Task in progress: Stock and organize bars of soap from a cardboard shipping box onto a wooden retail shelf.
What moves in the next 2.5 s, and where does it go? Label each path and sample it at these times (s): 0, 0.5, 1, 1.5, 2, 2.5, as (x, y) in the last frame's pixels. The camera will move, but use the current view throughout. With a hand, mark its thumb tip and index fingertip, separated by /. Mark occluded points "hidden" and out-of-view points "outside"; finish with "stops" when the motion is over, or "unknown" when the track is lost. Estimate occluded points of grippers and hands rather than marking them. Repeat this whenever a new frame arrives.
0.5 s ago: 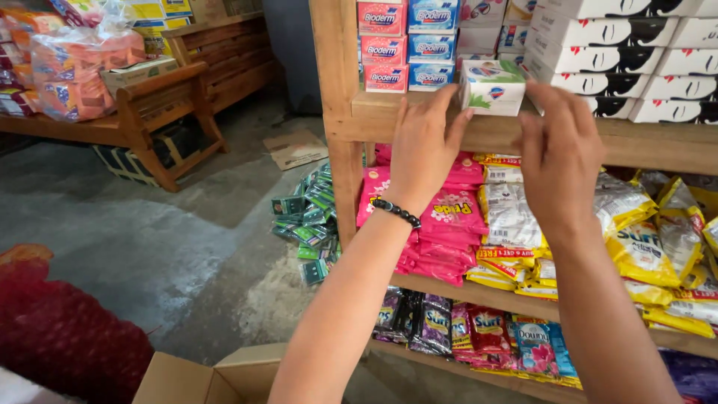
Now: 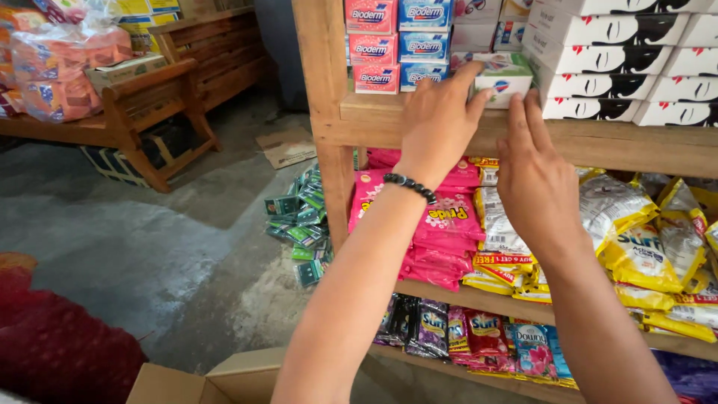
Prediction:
left hand: (489, 92)/(480, 63) (487, 90)/(492, 63) outside/(298, 384) outside outside outside
right hand: (503, 145)/(516, 99) (509, 146)/(516, 103) outside outside outside outside

